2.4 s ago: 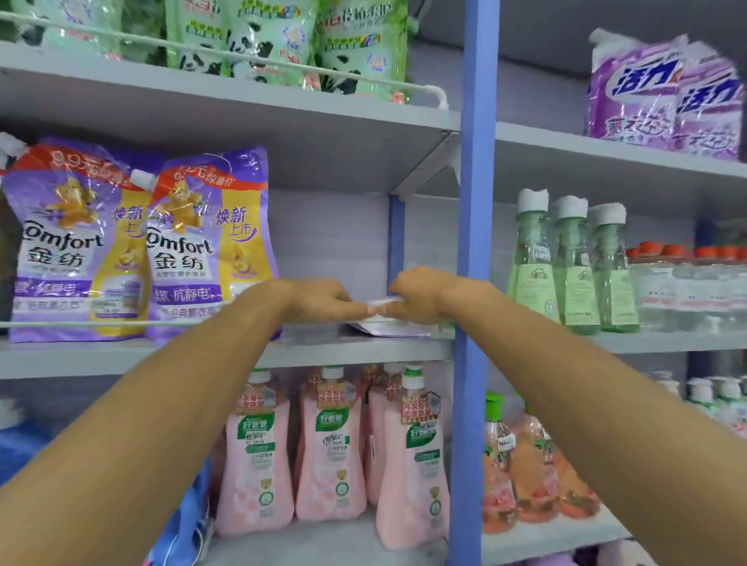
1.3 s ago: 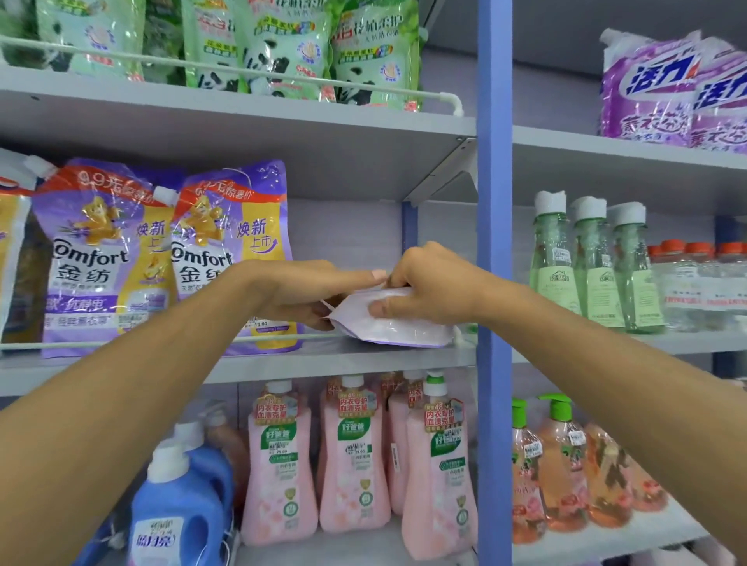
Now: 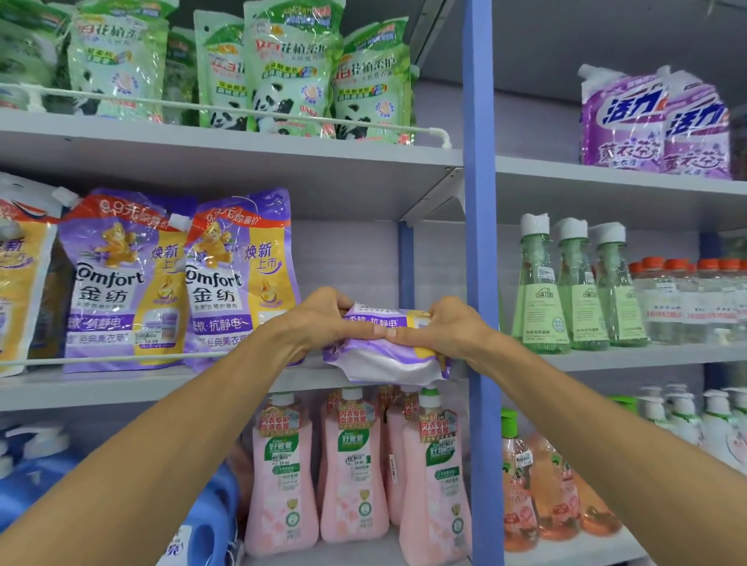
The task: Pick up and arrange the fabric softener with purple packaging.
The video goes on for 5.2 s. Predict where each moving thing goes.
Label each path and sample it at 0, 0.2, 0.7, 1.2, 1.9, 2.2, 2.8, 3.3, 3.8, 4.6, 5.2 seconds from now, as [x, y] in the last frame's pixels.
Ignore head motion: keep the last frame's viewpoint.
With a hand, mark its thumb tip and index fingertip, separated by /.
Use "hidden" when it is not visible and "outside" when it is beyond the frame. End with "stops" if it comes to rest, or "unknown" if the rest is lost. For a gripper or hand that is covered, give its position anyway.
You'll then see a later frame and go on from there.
purple Comfort softener pouch: [385, 344] [387, 301] [377, 299] [379, 285] [378, 283] [367, 287] [366, 288] [365, 271] stops
purple Comfort softener pouch with loop tag: [239, 274] [239, 274] [239, 274] [239, 274] [239, 274] [239, 274] [239, 274] [239, 274] [239, 274] [242, 283] [283, 285]
left hand: [391, 333]/[371, 329] [389, 309]/[384, 280] [374, 318]/[364, 273] [379, 323]/[376, 303] [373, 334]/[355, 321] [364, 336]/[351, 318] [362, 329]/[350, 315] [378, 319]/[353, 312] [250, 333]/[233, 313] [238, 311]/[194, 327] [269, 325]/[265, 307]
right hand: [380, 335]/[419, 341] [383, 308]/[402, 288] [369, 316]/[388, 290] [378, 305]/[388, 303] [376, 336]/[386, 321] [368, 332]/[378, 315] [364, 330]/[378, 316] [376, 306]/[394, 308] [286, 342]/[328, 328] [273, 308]/[310, 317] [330, 298]/[335, 305]

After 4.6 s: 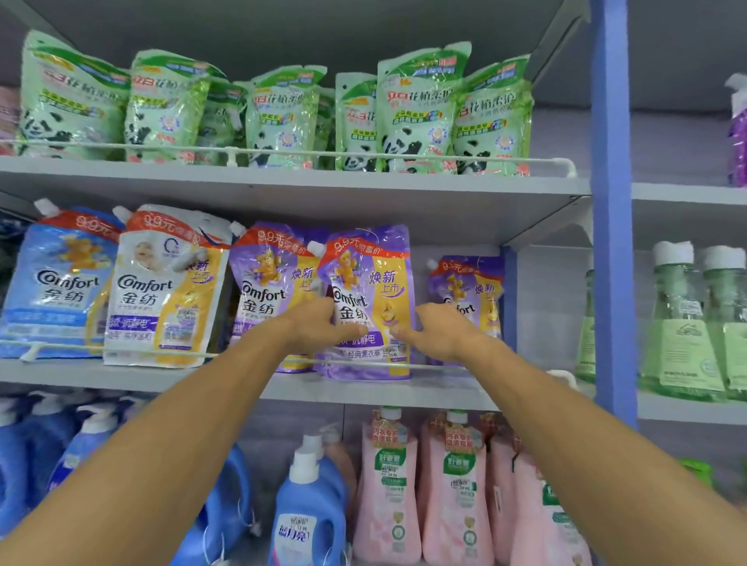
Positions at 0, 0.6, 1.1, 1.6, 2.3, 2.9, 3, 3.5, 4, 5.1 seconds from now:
purple Comfort softener pouch with loop tag: [366, 303] [398, 306] [450, 309] [465, 309] [464, 313] [464, 298] stops
purple Comfort softener pouch: [272, 286] [272, 286] [272, 286] [272, 286] [272, 286] [272, 286] [272, 286] [272, 286] [278, 296] [351, 296]
left hand: [365, 329]/[328, 340] [388, 342]/[382, 325] [442, 344]/[434, 332] [456, 332]/[447, 329] [450, 333]/[443, 333] [404, 354]/[376, 344] [364, 356]/[341, 341] [255, 342]/[234, 334] [265, 334]/[253, 323] [340, 324]/[328, 331]
right hand: [392, 328]/[424, 338] [440, 321]/[445, 328] [491, 322]/[498, 329] [480, 340]/[492, 336] [474, 339]/[491, 331] [435, 345]/[457, 338] [397, 347]/[421, 333] [297, 335]/[330, 345] [298, 318]/[323, 327] [389, 328]/[409, 331]

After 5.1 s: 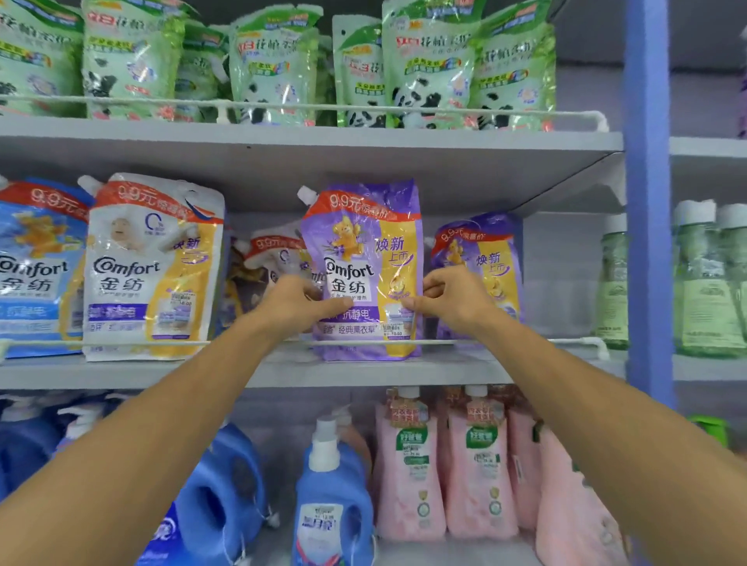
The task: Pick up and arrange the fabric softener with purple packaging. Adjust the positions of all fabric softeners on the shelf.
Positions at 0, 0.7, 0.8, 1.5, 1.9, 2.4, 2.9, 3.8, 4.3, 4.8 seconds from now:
purple Comfort softener pouch: [365, 271] [481, 276] [479, 277] [485, 273] stops
pink Comfort softener pouch: [348, 278] [348, 278] [348, 278] [348, 278] [348, 278] [348, 278] [339, 283] [376, 283] [368, 283] [366, 284]
left hand: [356, 301]/[341, 310] [475, 304]/[452, 308] [476, 305]/[454, 308] [477, 314]/[447, 330] [387, 343]/[358, 329] [298, 317]/[275, 311] [327, 298]/[315, 294] [368, 302]/[362, 299] [364, 307]/[355, 296] [361, 308]/[350, 295]
right hand: [408, 304]/[428, 306] [517, 297]/[526, 308] [518, 295]/[526, 306] [517, 310]/[540, 317] [435, 339]/[456, 322] [331, 313]/[367, 313] [349, 296]/[377, 302] [394, 296]/[401, 307] [371, 298]/[377, 304] [372, 301]/[387, 303]

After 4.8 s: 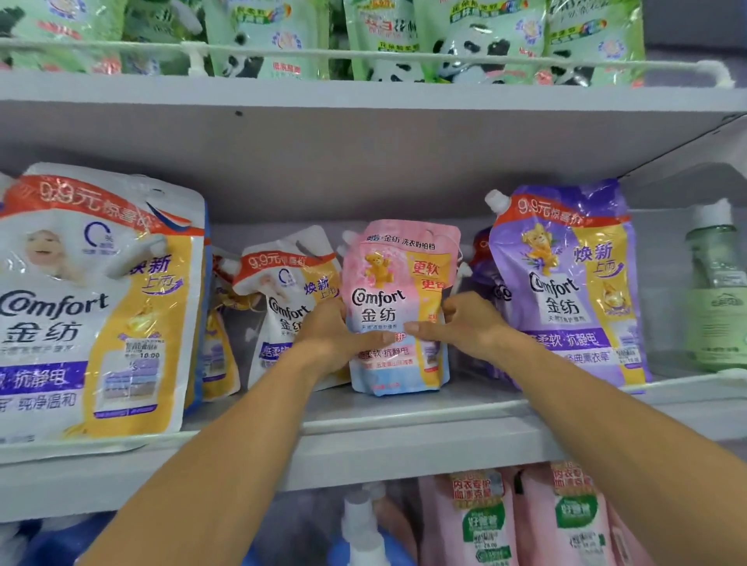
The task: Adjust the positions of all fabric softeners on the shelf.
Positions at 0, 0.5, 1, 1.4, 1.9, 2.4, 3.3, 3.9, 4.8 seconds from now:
pink Comfort softener pouch: [399, 307] [403, 305] [406, 294] stops
white Comfort softener pouch: [93, 309] [93, 309] [93, 309] [93, 309] [91, 307] [102, 307] [275, 307] [290, 309] [243, 293]
left hand: [394, 339]/[378, 323] [399, 336]/[388, 320] [369, 365]/[326, 357] [200, 381]/[180, 344] outside [48, 348]/[27, 345] [253, 341]/[242, 322] [271, 336]/[257, 313] [174, 381]/[156, 346]
right hand: [407, 329]/[422, 330] [411, 324]/[424, 339] [416, 350]/[457, 361] [268, 364]/[315, 347] [122, 340]/[193, 355] [143, 337]/[169, 346] [310, 334]/[328, 332] [322, 330]/[351, 335] [195, 374]/[252, 348]

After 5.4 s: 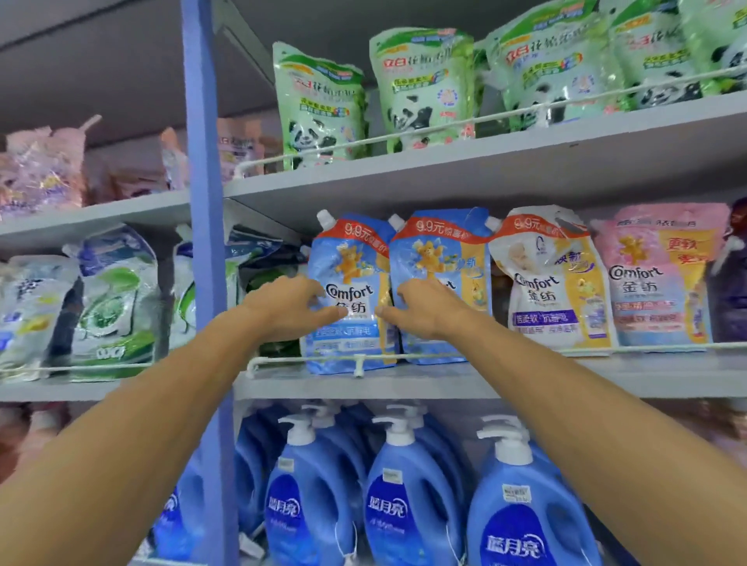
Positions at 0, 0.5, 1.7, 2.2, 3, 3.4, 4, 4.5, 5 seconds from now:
blue Comfort softener pouch: [350, 292] [346, 295] [315, 294] [426, 285] [619, 274] [628, 267] stops
blue Comfort softener pouch: [444, 274] [444, 274] [444, 274] [444, 274] [444, 274] [444, 274] [442, 285] [440, 286] [430, 288]
left hand: [347, 307]/[321, 298] [339, 306]/[309, 307] [310, 327]/[281, 332] [429, 321]/[394, 323] [606, 310]/[564, 308] [529, 319]/[489, 312] [430, 316]/[395, 326] [434, 319]/[420, 310] [422, 323]/[412, 311]
right hand: [378, 307]/[413, 318] [371, 308]/[393, 315] [333, 310]/[373, 328] [450, 303]/[494, 324] [636, 289]/[696, 306] [532, 274]/[554, 273] [459, 305]/[481, 313] [454, 307]/[468, 307] [450, 305]/[470, 310]

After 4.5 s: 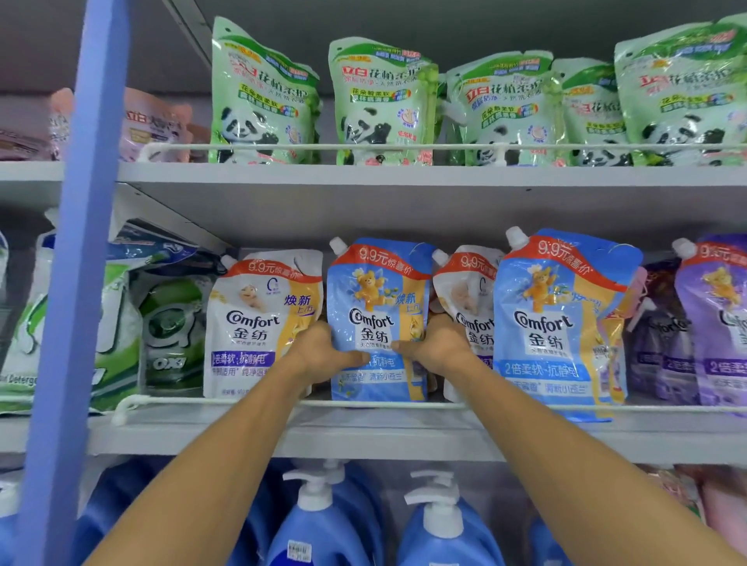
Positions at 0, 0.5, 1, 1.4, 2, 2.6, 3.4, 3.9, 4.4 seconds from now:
blue Comfort softener pouch: [379, 319] [369, 321] [467, 323] [535, 324] [559, 323] [544, 318] stops
white Comfort softener pouch: [264, 322] [264, 322] [264, 322] [264, 322] [264, 322] [264, 322] [265, 326] [277, 324] [373, 327]
left hand: [370, 356]/[354, 344] [355, 362]/[346, 346] [458, 370]/[439, 356] [532, 369]/[502, 356] [547, 366]/[523, 360] [297, 368]/[280, 342] [256, 346]/[231, 337] [270, 356]/[258, 344] [369, 361]/[350, 341]
right hand: [392, 344]/[407, 344] [389, 342]/[410, 350] [496, 344]/[547, 354] [565, 344]/[612, 360] [582, 344]/[630, 363] [343, 346]/[387, 353] [274, 349]/[297, 347] [291, 351]/[309, 352] [390, 355]/[402, 354]

